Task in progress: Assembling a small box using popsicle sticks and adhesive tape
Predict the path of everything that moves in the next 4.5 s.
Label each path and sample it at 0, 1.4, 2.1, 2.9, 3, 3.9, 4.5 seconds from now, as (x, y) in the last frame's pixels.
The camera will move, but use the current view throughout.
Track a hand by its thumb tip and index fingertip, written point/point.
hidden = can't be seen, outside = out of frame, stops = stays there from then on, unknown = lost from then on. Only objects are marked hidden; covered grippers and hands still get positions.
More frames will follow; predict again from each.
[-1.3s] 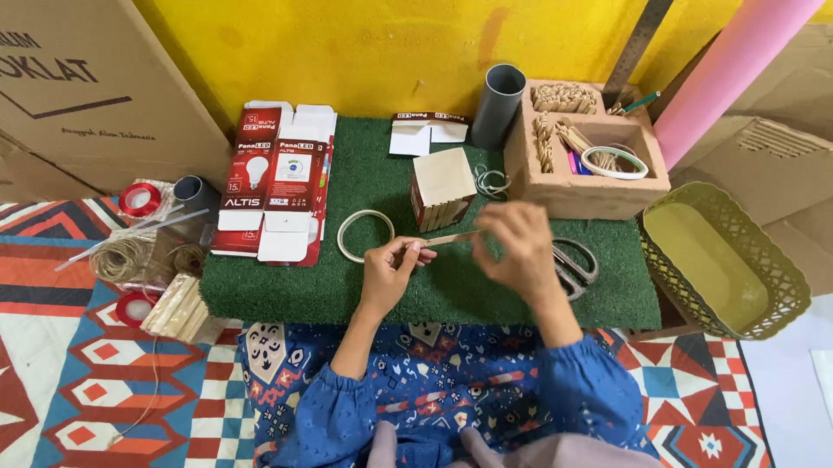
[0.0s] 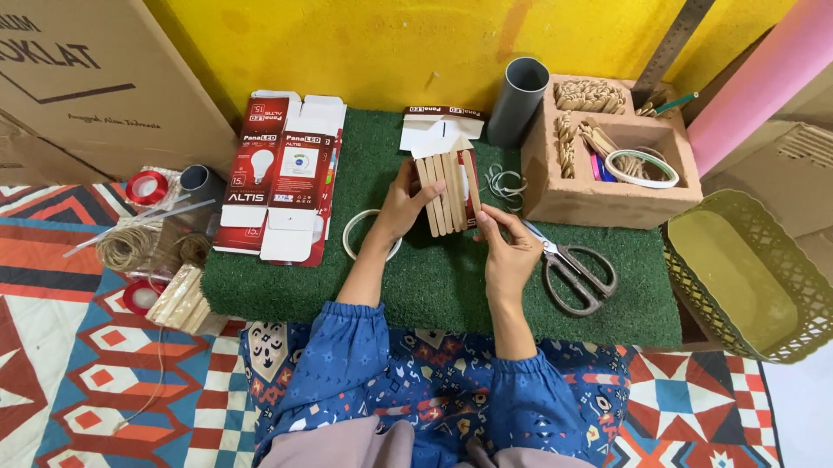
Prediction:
wooden popsicle stick: (471, 183) (459, 191) (460, 192) (460, 192) (460, 192) (465, 199) (464, 200)
left hand: (445, 185)/(431, 164) (449, 190)/(435, 172) (449, 191)/(435, 172) (447, 189)/(436, 170) (447, 189)/(438, 170) (455, 213)/(447, 181) (444, 207)/(444, 177)
right hand: (479, 214)/(485, 206) (471, 210)/(478, 200) (471, 211)/(477, 203) (471, 212)/(479, 205) (470, 212)/(477, 206) (469, 204)/(483, 170) (476, 202)/(472, 171)

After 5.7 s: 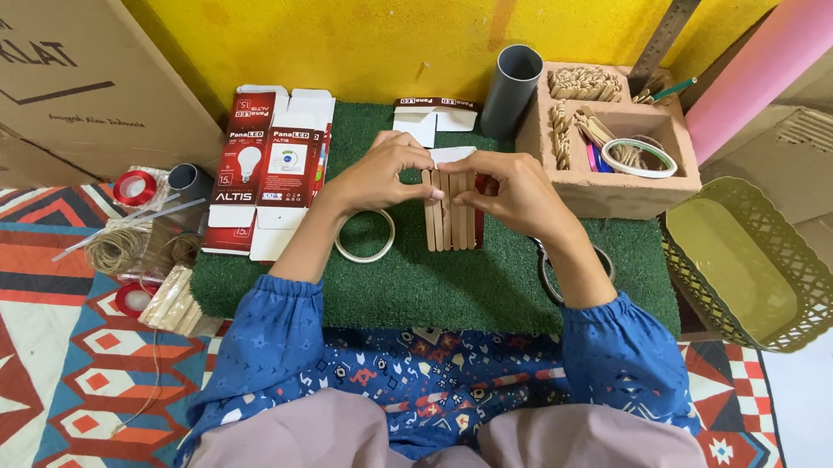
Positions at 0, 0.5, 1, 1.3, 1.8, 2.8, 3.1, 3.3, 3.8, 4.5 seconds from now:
small box covered with popsicle sticks: (453, 202) (448, 197) (439, 172) (438, 173) (433, 195) (444, 218) (449, 216) (448, 202) (446, 191) (445, 195)
wooden popsicle stick: (463, 211) (457, 205) (448, 190) hidden hidden (454, 216) (462, 225) (461, 220) (459, 214) hidden
left hand: (437, 195)/(423, 191) (432, 197)/(422, 189) (433, 188)/(414, 176) (429, 196)/(422, 185) (422, 205)/(409, 163) (420, 231)/(407, 220) (432, 236)/(418, 224) (426, 229)/(427, 195) (417, 224)/(421, 193) (363, 217)/(374, 212)
right hand: (461, 199)/(445, 168) (467, 197)/(441, 155) (460, 179)/(439, 144) (455, 194)/(439, 167) (464, 201)/(466, 165) (450, 229)/(466, 208) (464, 225)/(472, 209) (476, 223)/(479, 201) (471, 213)/(478, 183) (459, 243)/(476, 184)

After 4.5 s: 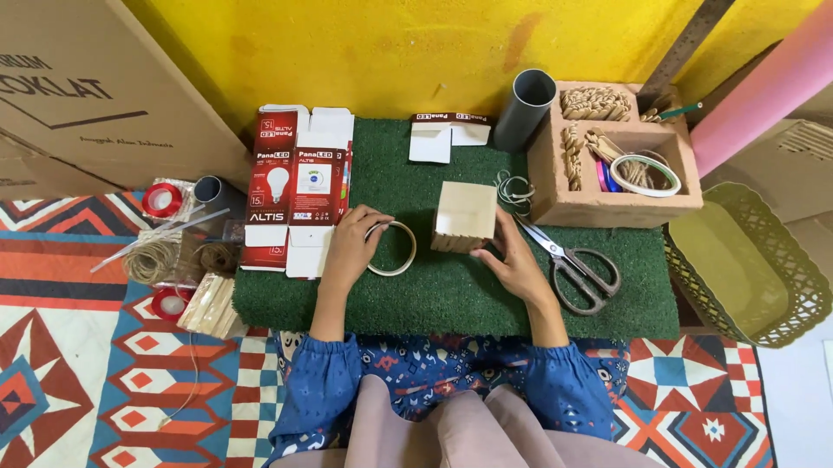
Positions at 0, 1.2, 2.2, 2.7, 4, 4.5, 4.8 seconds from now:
thin white tape roll: (388, 247) (400, 263) (457, 275) (482, 304) (485, 292) (490, 295) (492, 293)
left hand: (383, 228)/(393, 223) (388, 246)/(396, 236) (436, 247)/(439, 233) (475, 315)/(483, 289) (471, 319)/(468, 320) (470, 318)/(472, 325) (470, 317)/(475, 316)
right hand: (475, 252)/(490, 198) (574, 182)/(582, 182) (480, 292)/(468, 289) (495, 308)/(480, 303) (481, 316)/(489, 317) (484, 314)/(488, 318) (491, 310)/(496, 314)

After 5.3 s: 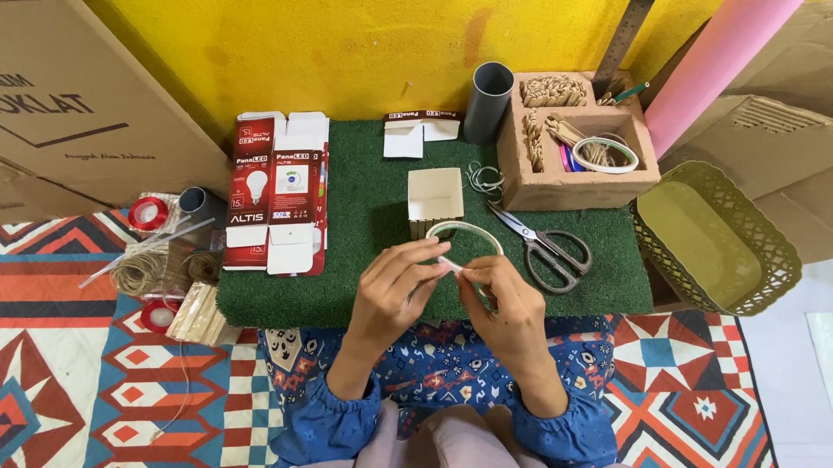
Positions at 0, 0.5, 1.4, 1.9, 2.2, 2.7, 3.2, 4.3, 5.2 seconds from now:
wooden popsicle stick: hidden hidden hidden hidden hidden hidden (576, 268) (605, 266) (471, 280)
thin white tape roll: (463, 254) (454, 270) (446, 287) (451, 293) (445, 289) (443, 289) (444, 297) (374, 259) (373, 255)
gray-handled scissors: (541, 246) (541, 246) (541, 246) (541, 246) (541, 246) (546, 266) (509, 284) (536, 247) (543, 249)
short strip of white tape: hidden hidden hidden hidden hidden hidden hidden (402, 248) (457, 269)
left hand: (445, 265)/(450, 265) (426, 257)/(430, 263) (431, 255)/(436, 256) (443, 272)/(438, 278) (445, 262)/(439, 268) (443, 258)/(438, 263) (451, 263)/(446, 265) (396, 253)/(392, 246) (460, 267)/(452, 267)
right hand: (462, 268)/(460, 271) (468, 287)/(474, 292) (441, 278)/(438, 275) (443, 283)/(441, 279) (526, 260)/(529, 252) (558, 297)/(558, 265) (522, 312)/(517, 276) (541, 265)/(552, 248) (480, 245)/(466, 273)

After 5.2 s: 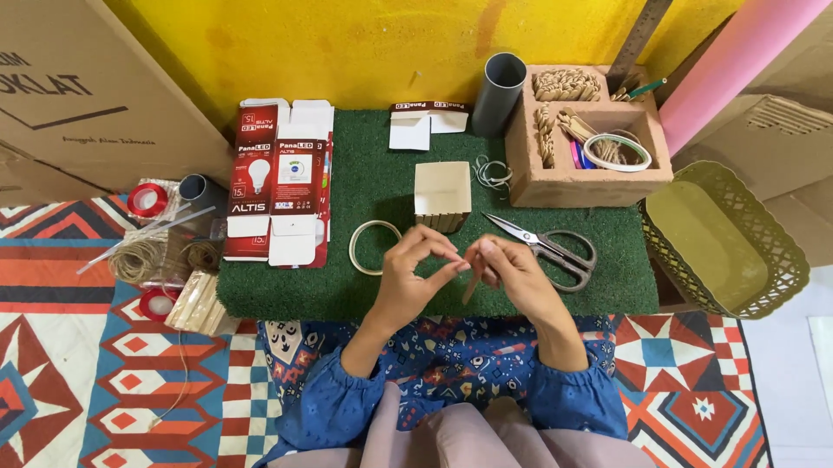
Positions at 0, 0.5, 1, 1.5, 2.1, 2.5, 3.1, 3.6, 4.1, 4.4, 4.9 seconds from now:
wooden popsicle stick: (475, 276) (475, 263) (502, 252) (493, 235) (492, 234) (494, 229) (500, 227) (501, 228) (503, 234) (509, 235) (500, 229)
short strip of white tape: (462, 264) (470, 269) hidden hidden hidden hidden hidden hidden hidden (509, 235) (500, 229)
left hand: (465, 262)/(457, 262) (465, 273)/(450, 258) (471, 259)/(477, 266) (459, 253)/(472, 248) (469, 254)/(475, 251) (469, 246)/(476, 248) (475, 243)/(482, 248) (475, 242)/(481, 247) (474, 249)/(480, 253) (470, 250)/(484, 251) (463, 250)/(473, 254)
right hand: (485, 240)/(471, 268) (479, 254)/(472, 257) (534, 229)/(532, 231) (494, 246)/(495, 242) (493, 241)/(492, 239) (489, 234)/(493, 232) (484, 234)/(502, 227) (488, 235)/(509, 222) (495, 232)/(564, 194) (517, 228)/(557, 203) (483, 244)/(483, 244)

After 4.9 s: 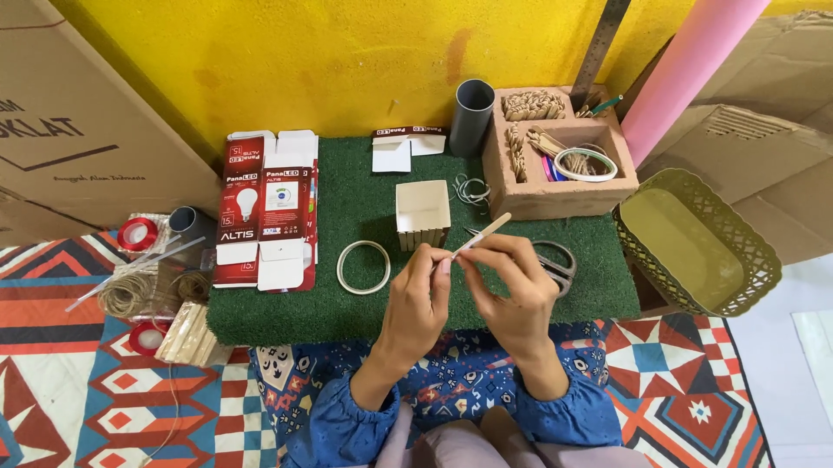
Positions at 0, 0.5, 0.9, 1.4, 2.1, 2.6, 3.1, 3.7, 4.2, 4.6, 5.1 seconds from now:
wooden popsicle stick: (478, 238) (471, 238) (470, 240) (469, 237) (465, 229) (469, 226) (447, 226) (438, 229) (458, 269) (476, 240) (465, 227)
short strip of white tape: (478, 238) (472, 238) (472, 240) (470, 237) (467, 229) (470, 226) (471, 228) (470, 194) hidden hidden hidden
left hand: (445, 259)/(454, 263) (448, 260)/(454, 264) (447, 261)/(453, 265) (446, 258)/(453, 259) (439, 254)/(448, 254) (445, 255)/(455, 253) (416, 245)/(431, 249) (414, 247)/(431, 251) (449, 271)/(458, 289) (423, 259)/(379, 183) (442, 230)/(420, 209)
right hand: (463, 253)/(463, 252) (459, 255)/(456, 257) (457, 259)/(460, 258) (457, 256)/(459, 252) (461, 250)/(456, 253) (461, 248)/(456, 252) (484, 226)/(484, 226) (483, 196)/(479, 194) (456, 276)/(458, 269) (471, 249)/(477, 238) (466, 234)/(468, 227)

